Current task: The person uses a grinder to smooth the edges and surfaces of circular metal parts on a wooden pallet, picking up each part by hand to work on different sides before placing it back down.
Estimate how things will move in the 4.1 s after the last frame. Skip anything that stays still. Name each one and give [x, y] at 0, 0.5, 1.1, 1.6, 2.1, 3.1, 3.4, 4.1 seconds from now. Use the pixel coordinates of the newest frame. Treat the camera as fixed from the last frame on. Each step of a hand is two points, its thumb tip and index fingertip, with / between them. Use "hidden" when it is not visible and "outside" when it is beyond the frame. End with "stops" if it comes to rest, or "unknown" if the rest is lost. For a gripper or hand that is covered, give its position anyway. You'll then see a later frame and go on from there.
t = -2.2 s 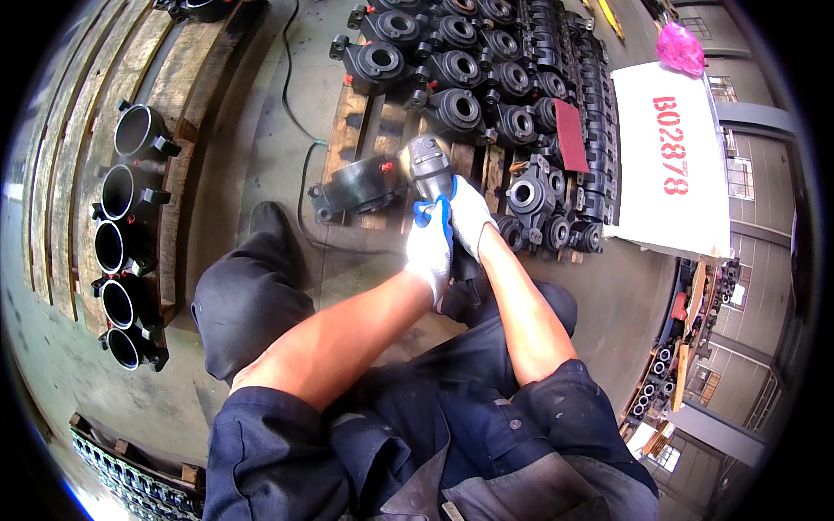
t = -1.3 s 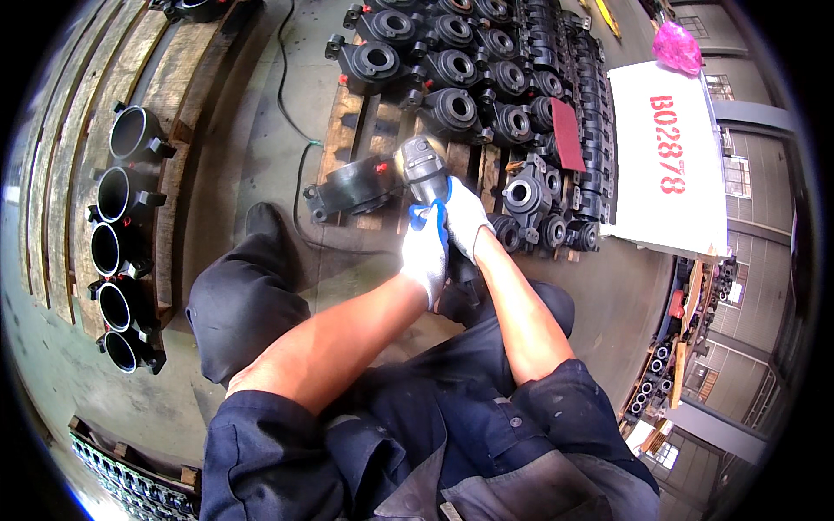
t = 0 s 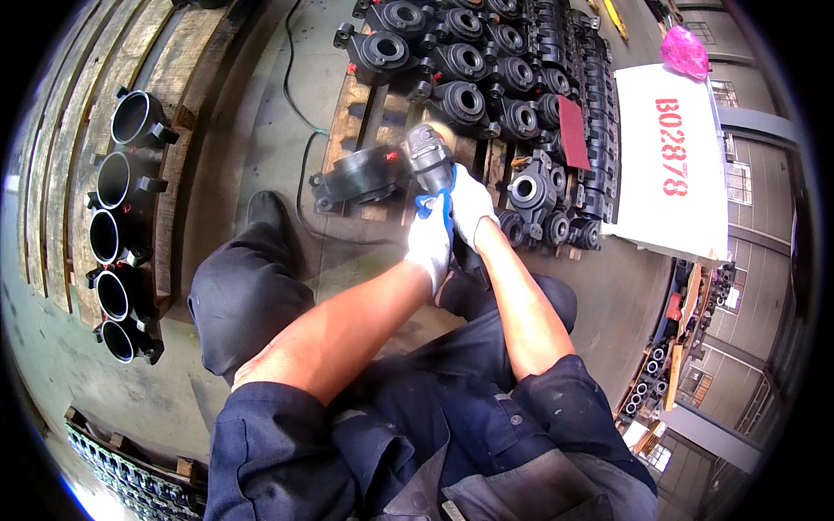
grey angle grinder with wire wheel: [443, 195] [465, 199] [481, 213] [487, 224] [475, 237] [569, 225] [586, 228] [591, 241]
black circular metal housing with flanges: [361, 176] [361, 176] [361, 176] [361, 176] [361, 176] [366, 169] [339, 165] [344, 180]
left hand: [442, 192]/[447, 192] [471, 208]/[471, 213] [487, 220]/[475, 227] [486, 233]/[479, 227] [469, 252]/[462, 243] [413, 196]/[399, 168] [367, 184]/[361, 151] [379, 179]/[381, 173]
right hand: [445, 179]/[448, 176] [465, 194]/[465, 186] [468, 213]/[475, 198] [477, 221]/[477, 205] [461, 231]/[459, 214] [575, 217]/[560, 199] [593, 225]/[576, 204] [601, 242]/[582, 216]

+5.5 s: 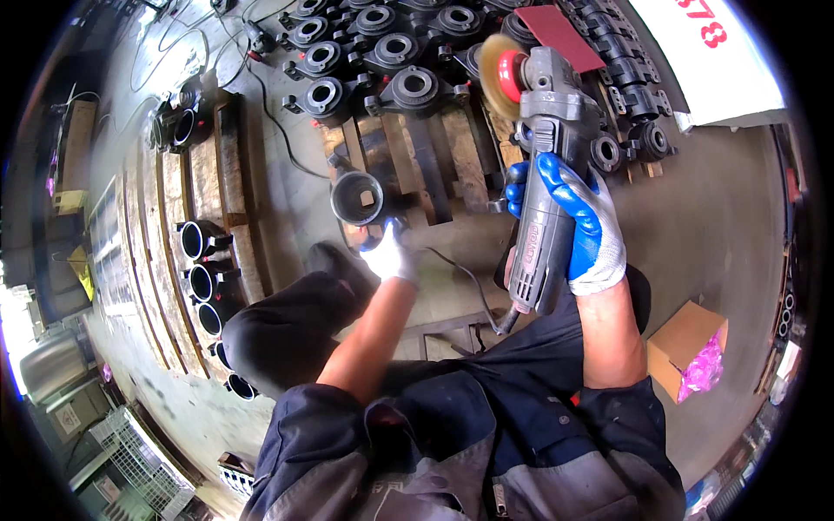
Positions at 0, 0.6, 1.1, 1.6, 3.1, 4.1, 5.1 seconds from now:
grey angle grinder with wire wheel: [553, 176] [531, 173] [512, 178] [521, 169] [526, 182] stops
black circular metal housing with flanges: [361, 198] [342, 202] [339, 202] [359, 196] [365, 201] stops
left hand: [393, 220]/[390, 226] [363, 224]/[366, 227] [347, 227]/[356, 229] [364, 224]/[378, 221] [336, 246]/[378, 235] [342, 246]/[376, 236] [362, 235]/[350, 230]
right hand: [549, 171]/[528, 150] [531, 164]/[516, 148] [513, 174]/[500, 150] [524, 170]/[507, 150] [526, 180]/[507, 160] [529, 178]/[511, 158] [527, 177]/[511, 152]

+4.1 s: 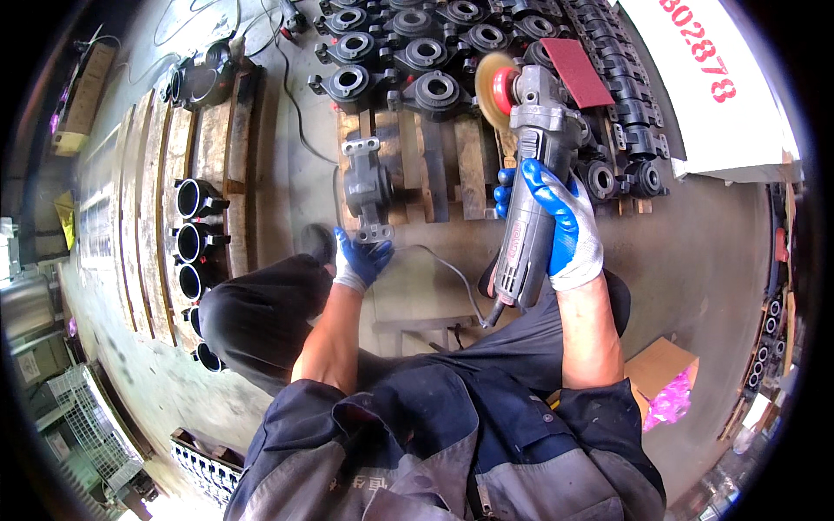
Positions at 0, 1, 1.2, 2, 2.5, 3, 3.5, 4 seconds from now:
grey angle grinder with wire wheel: [537, 180] [536, 182] [540, 187] [538, 178] [541, 182] [531, 189] [520, 195] [533, 186]
black circular metal housing with flanges: [367, 189] [365, 191] [373, 199] [373, 209] [366, 196] [363, 177] [369, 181] [369, 181]
left hand: [337, 227]/[371, 225] [360, 218]/[349, 213] [392, 221]/[379, 215] [389, 235]/[367, 229] [376, 219]/[366, 212] [368, 200]/[352, 184] [501, 157]/[520, 175] [425, 209]/[433, 200]
right hand: [535, 174]/[520, 158] [534, 173]/[521, 152] [543, 175]/[528, 164] [541, 176]/[527, 157] [539, 180]/[523, 161] [531, 186]/[514, 163] [512, 190]/[509, 159] [536, 176]/[516, 162]

